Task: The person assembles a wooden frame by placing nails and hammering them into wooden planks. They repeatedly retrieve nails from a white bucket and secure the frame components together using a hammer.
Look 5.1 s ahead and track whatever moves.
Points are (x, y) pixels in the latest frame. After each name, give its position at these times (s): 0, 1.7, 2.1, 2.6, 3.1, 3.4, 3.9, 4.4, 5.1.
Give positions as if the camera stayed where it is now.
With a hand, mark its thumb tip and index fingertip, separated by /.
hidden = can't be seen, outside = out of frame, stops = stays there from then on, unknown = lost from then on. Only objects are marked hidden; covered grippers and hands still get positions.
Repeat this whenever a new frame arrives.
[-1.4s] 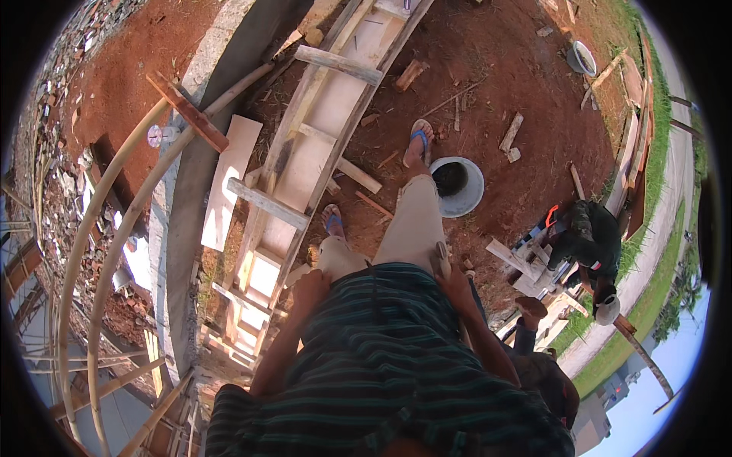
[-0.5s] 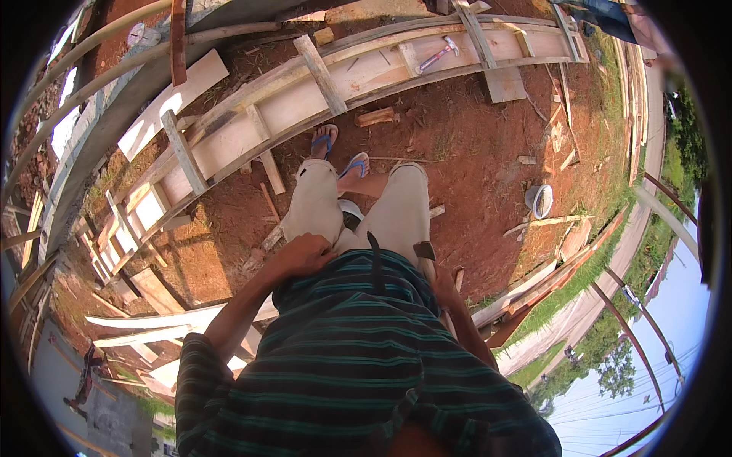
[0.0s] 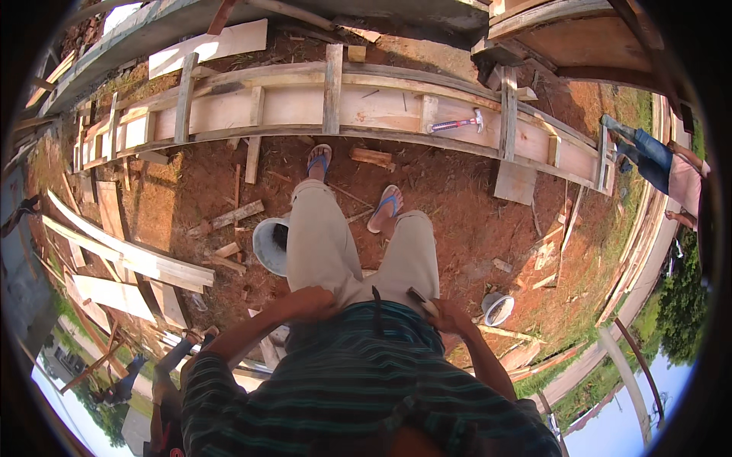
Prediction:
wooden-handled hatchet: (423, 303) (389, 120) (391, 118) (393, 120) (391, 119) (391, 118) (406, 138) (381, 180) (360, 75)
metal nail: (371, 94) (371, 94) (371, 94) (371, 94) (362, 81) (357, 73) (346, 59) stops
left hand: (337, 312)/(323, 310) (355, 85)/(331, 63) (357, 85)/(333, 62) (365, 83)/(355, 63) (380, 87)/(380, 85) (379, 87)/(380, 84) (347, 57)/(344, 55) stops
right hand: (425, 319)/(428, 309) (385, 124)/(392, 120) (386, 122)/(394, 117) (388, 125)/(395, 120) (386, 123)/(394, 118) (386, 122)/(393, 117) (400, 128)/(400, 125) (378, 209)/(378, 202) (368, 108)/(375, 88)

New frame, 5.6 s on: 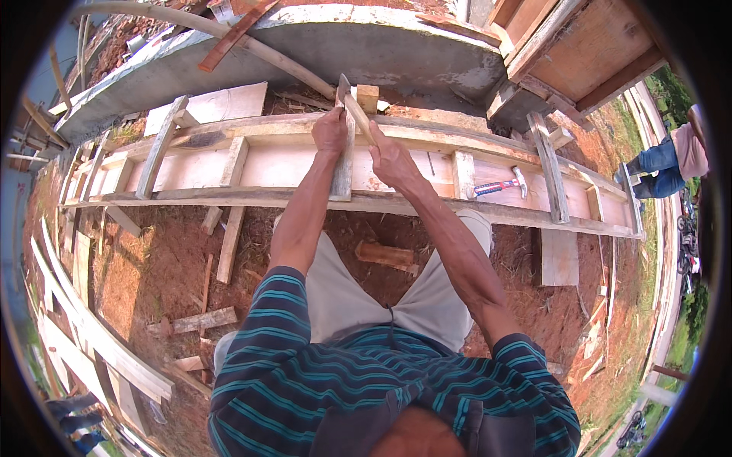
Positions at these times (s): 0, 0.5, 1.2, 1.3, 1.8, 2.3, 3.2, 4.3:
wooden-handled hatchet: (357, 112) (406, 137) (389, 154) (389, 154) (384, 144) (362, 119) (445, 54) (550, 57)
left hand: (347, 114)/(343, 112) (352, 162)/(327, 143) (352, 161)/(329, 142) (352, 162)/(329, 142) (353, 161)/(331, 143) (361, 163)/(338, 144) (352, 163)/(330, 144) (352, 164)/(330, 148)
right hand: (373, 150)/(378, 120) (408, 183)/(418, 153) (396, 199)/(405, 169) (396, 200)/(404, 171) (394, 187)/(401, 156) (381, 155)/(382, 125) (420, 72)/(448, 24) (465, 71)/(510, 48)

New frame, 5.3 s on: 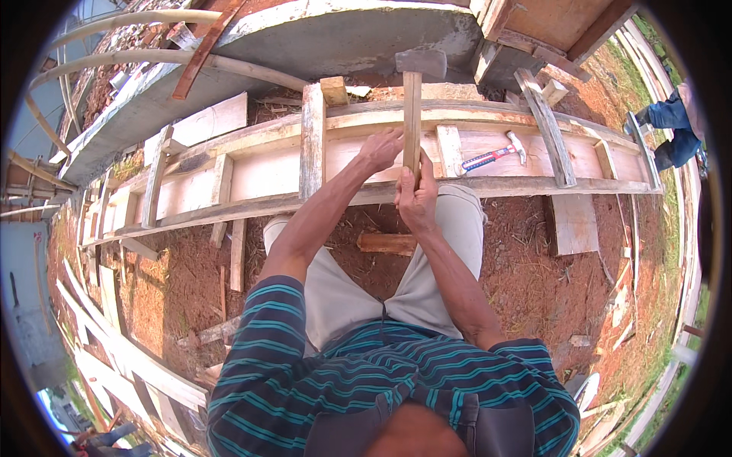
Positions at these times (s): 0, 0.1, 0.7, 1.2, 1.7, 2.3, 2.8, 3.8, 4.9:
wooden-handled hatchet: (412, 117) (437, 116) (424, 119) (401, 129) (361, 147) (342, 164) (381, 89) (368, 110) (591, 179)
metal nail: hidden hidden (386, 157) (293, 160) (304, 174) (311, 175) (315, 180) (315, 180) hidden
left hand: (394, 149)/(403, 143) (411, 150)/(414, 148) (379, 159)/(378, 157) (308, 163)/(309, 160) (311, 179)/(312, 173) (315, 181)/(316, 175) (298, 142)/(299, 139) (316, 139)/(330, 144) (316, 137)/(327, 137)
right hand: (405, 169)/(414, 147) (419, 169)/(429, 148) (413, 168)/(415, 151) (397, 174)/(399, 156) (376, 199)/(380, 171) (370, 225)/(366, 176) (390, 197)/(410, 130) (393, 214)/(399, 152) (491, 183)/(498, 100)

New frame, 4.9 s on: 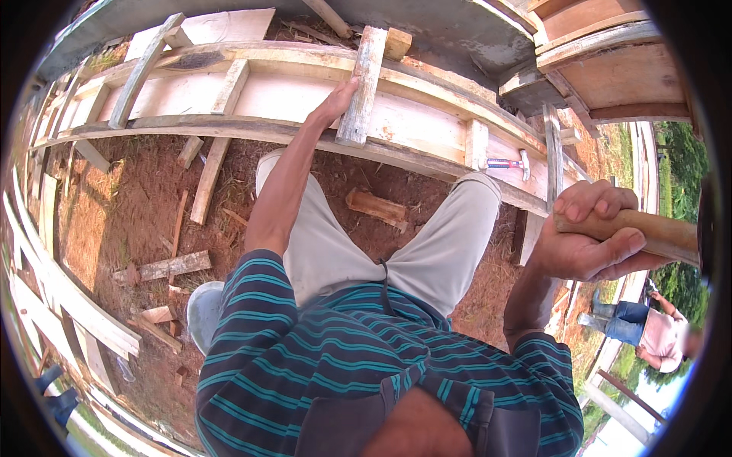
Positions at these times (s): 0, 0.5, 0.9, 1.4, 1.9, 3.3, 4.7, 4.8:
wooden-handled hatchet: (652, 234) (630, 227) (438, 135) (441, 109) (407, 116) (425, 103) outside outside
metal nail: hidden hidden hidden hidden hidden (408, 23) (388, 31) (388, 32)
left hand: (358, 79)/(360, 83) (359, 84)/(359, 86) (356, 76)/(347, 83) (203, 290)/(202, 288) (217, 306)/(222, 310) (376, 32)/(368, 34) (371, 46)/(360, 34) (369, 51)/(354, 36)
right hand: (607, 211)/(617, 164) (568, 206)/(604, 182) (431, 192)/(447, 159) (430, 150)/(438, 147) (406, 160)/(416, 155) (408, 152)/(417, 145) (434, 59)/(452, 22) (446, 50)/(470, 13)

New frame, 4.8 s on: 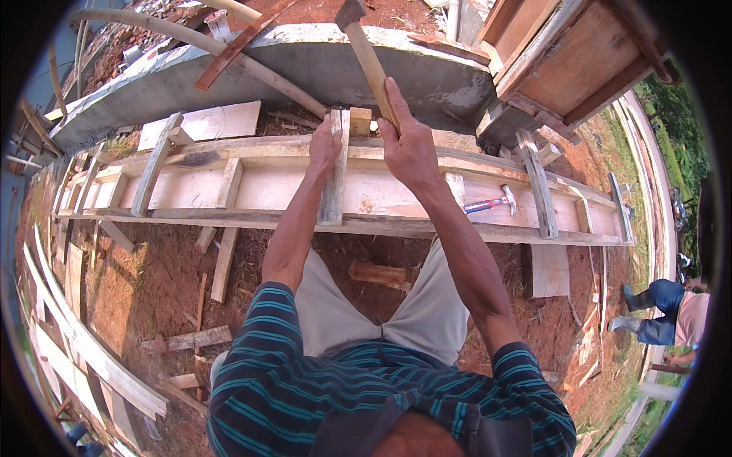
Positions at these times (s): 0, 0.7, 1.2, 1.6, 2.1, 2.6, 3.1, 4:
wooden-handled hatchet: (369, 65) (478, 42) (514, 25) (429, 29) (374, 45) (393, 60) (362, 82) (374, 143)
left hand: (345, 132)/(331, 119) (352, 175)/(332, 156) (351, 176)/(328, 155) (350, 175)/(331, 157) (349, 175)/(330, 158) (349, 178)/(332, 164) (349, 175)/(332, 162) (352, 182)/(336, 169)
right hand: (387, 122)/(397, 80) (399, 113)/(428, 73) (426, 73)/(483, 42) (417, 43)/(425, 7) (379, 88)/(388, 49) (408, 110)/(417, 74) (393, 124)/(399, 86) (392, 175)/(395, 146)

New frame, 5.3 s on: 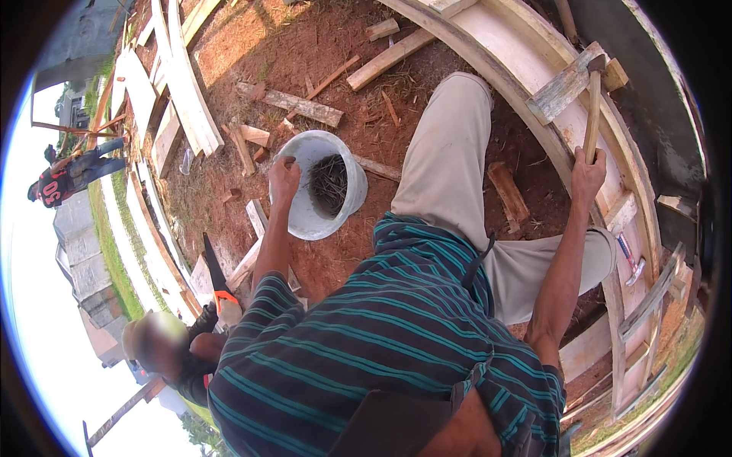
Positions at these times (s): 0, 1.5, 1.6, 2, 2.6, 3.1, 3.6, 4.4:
wooden-handled hatchet: (594, 112) (589, 107) (588, 111) (586, 109) (586, 109) (591, 111) (603, 131) (487, 212)
small bunch of nails: hidden hidden hidden hidden hidden (319, 189) (328, 173) (473, 365)
left hand: (302, 165)/(299, 160) (326, 199)/(326, 200) (323, 205)/(319, 204) (320, 192)/(319, 195) (313, 194)/(312, 192) (321, 183)/(321, 183) (326, 174)/(330, 175) (507, 377)/(493, 382)
right hand: (579, 146)/(589, 152) (577, 155)/(586, 160) (574, 153)/(583, 158) (569, 150)/(578, 157) (570, 151)/(579, 157) (576, 149)/(582, 156) (583, 165)/(585, 174) (495, 423)/(534, 366)

